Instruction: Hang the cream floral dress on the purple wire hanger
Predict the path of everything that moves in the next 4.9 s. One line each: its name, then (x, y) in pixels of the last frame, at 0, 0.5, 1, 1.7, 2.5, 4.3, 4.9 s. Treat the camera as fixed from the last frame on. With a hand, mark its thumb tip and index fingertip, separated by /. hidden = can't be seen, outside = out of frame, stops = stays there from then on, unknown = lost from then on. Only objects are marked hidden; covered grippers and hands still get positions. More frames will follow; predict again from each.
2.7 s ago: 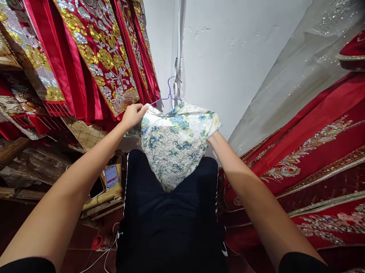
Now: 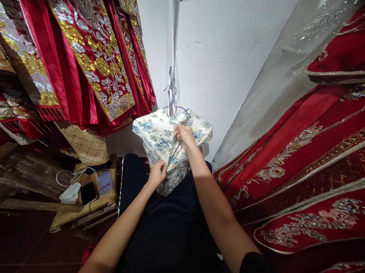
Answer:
cream floral dress: (169, 148) (170, 153) (163, 146) (175, 160) (176, 159) (171, 148) (176, 149)
left hand: (166, 169)/(164, 171) (171, 120)/(174, 118) (129, 127)/(127, 128) (169, 144)/(171, 145) (155, 157)/(152, 155) (149, 111)/(145, 117) (166, 111)/(166, 114)
right hand: (175, 127)/(175, 131) (174, 117)/(174, 125) (168, 151)/(167, 156) (180, 143)/(173, 148) (193, 134)/(192, 129) unknown

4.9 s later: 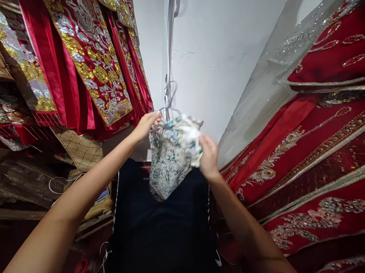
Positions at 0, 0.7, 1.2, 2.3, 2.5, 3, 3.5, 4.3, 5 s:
cream floral dress: (172, 153) (156, 163) (164, 151) (166, 152) (166, 155) (165, 155) (164, 156) (177, 152) (159, 185)
purple wire hanger: (169, 108) (142, 126) (165, 113) stops
left hand: (162, 117)/(163, 119) (137, 129)/(137, 121) (167, 158)/(166, 157) (171, 117)/(162, 113) (172, 124)/(164, 119) (163, 130)/(156, 126) (165, 129)/(157, 127) (153, 133)/(151, 134) (164, 163)/(170, 154)
right hand: (198, 137)/(192, 141) (186, 128)/(186, 133) (203, 123)/(200, 126) unknown

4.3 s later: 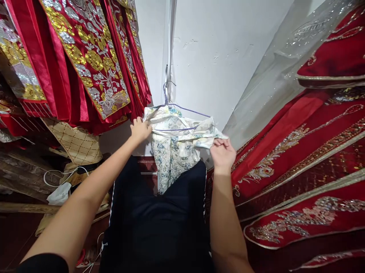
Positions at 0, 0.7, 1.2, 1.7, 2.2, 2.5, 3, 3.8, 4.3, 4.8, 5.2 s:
cream floral dress: (176, 148) (156, 181) (172, 172) (157, 162) (155, 156) (157, 155) (170, 144) (166, 140) (120, 170) (163, 143) (166, 150)
purple wire hanger: (173, 114) (173, 114) (173, 114) (173, 114) (173, 114) (169, 114) (164, 102) (142, 100) (142, 121) (181, 104) (166, 111)
left hand: (152, 127)/(149, 128) (162, 158)/(168, 150) (168, 147)/(172, 157) (149, 146)/(148, 149) (137, 125)/(140, 123) (139, 118)/(145, 116) (136, 111)/(136, 110) (141, 106)/(138, 111) (146, 109)/(159, 120) (140, 134)/(148, 135) (154, 154)/(152, 151)
right hand: (226, 139)/(229, 142) (169, 143)/(163, 151) (170, 160)/(171, 160) (169, 129)/(167, 128) (175, 138)/(172, 139) (184, 133)/(185, 119) (203, 113)/(199, 117) (201, 108)/(183, 108) (163, 152)/(167, 124) (187, 125)/(193, 118) (181, 136)/(186, 125)

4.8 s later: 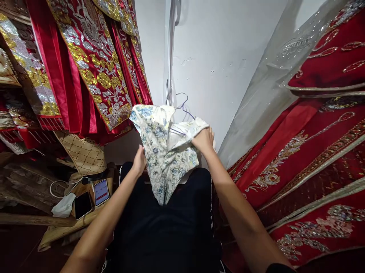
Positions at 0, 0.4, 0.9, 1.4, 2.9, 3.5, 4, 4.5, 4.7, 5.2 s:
cream floral dress: (165, 152) (169, 159) (159, 154) (162, 156) (166, 156) (174, 161) (173, 173) (176, 174) (162, 164) (159, 167)
purple wire hanger: (181, 116) (168, 123) stops
left hand: (144, 144)/(151, 144) (157, 163)/(155, 160) (159, 166)/(159, 163) (154, 173)/(146, 166) (151, 114)/(151, 118) (156, 161)/(154, 164) (174, 149)/(176, 152) unknown
right hand: (188, 134)/(194, 127) (184, 144)/(187, 134) (164, 169)/(165, 173) (168, 171)/(170, 176) (173, 145)/(173, 151) (180, 154)/(182, 159) (177, 152)/(173, 158) (183, 148)/(187, 147) (174, 132)/(176, 132) (179, 139)/(182, 144)

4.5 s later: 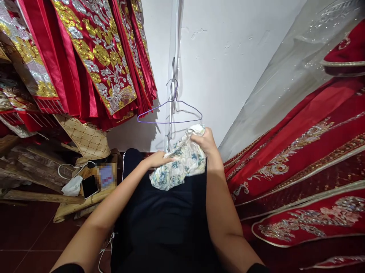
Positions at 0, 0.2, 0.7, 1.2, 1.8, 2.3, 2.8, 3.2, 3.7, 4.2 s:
cream floral dress: (180, 161) (165, 151) (162, 154) (169, 152) (164, 150) (174, 141) (173, 143) (177, 134) (180, 131) (188, 136)
purple wire hanger: (171, 111) (171, 111) (171, 111) (171, 111) (179, 111) (175, 99) (174, 99) (173, 90) (178, 85) (192, 87)
right hand: (188, 134)/(193, 134) (179, 119)/(181, 119) (183, 127)/(187, 131) (187, 126)/(191, 131) (185, 128)/(184, 127) (209, 113)/(207, 116) (219, 113)/(207, 111) (231, 90)/(214, 88) (235, 82)/(211, 82) (246, 111)/(224, 103)

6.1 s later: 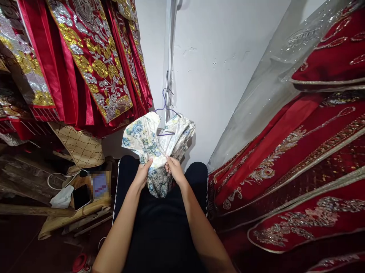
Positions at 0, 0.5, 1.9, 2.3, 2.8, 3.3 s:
cream floral dress: (159, 152) (163, 150) (159, 147) (164, 162) (168, 169) (160, 167)
left hand: (152, 159)/(151, 156) (162, 169)/(164, 165) (119, 134)/(123, 134) (155, 147)/(158, 149) (168, 147)/(173, 152) (155, 159)/(155, 161)
right hand: (167, 156)/(167, 164) (162, 164)/(162, 171) (165, 151)/(165, 157) (169, 155)/(169, 163) (170, 158)/(167, 151) (165, 129)/(165, 131)

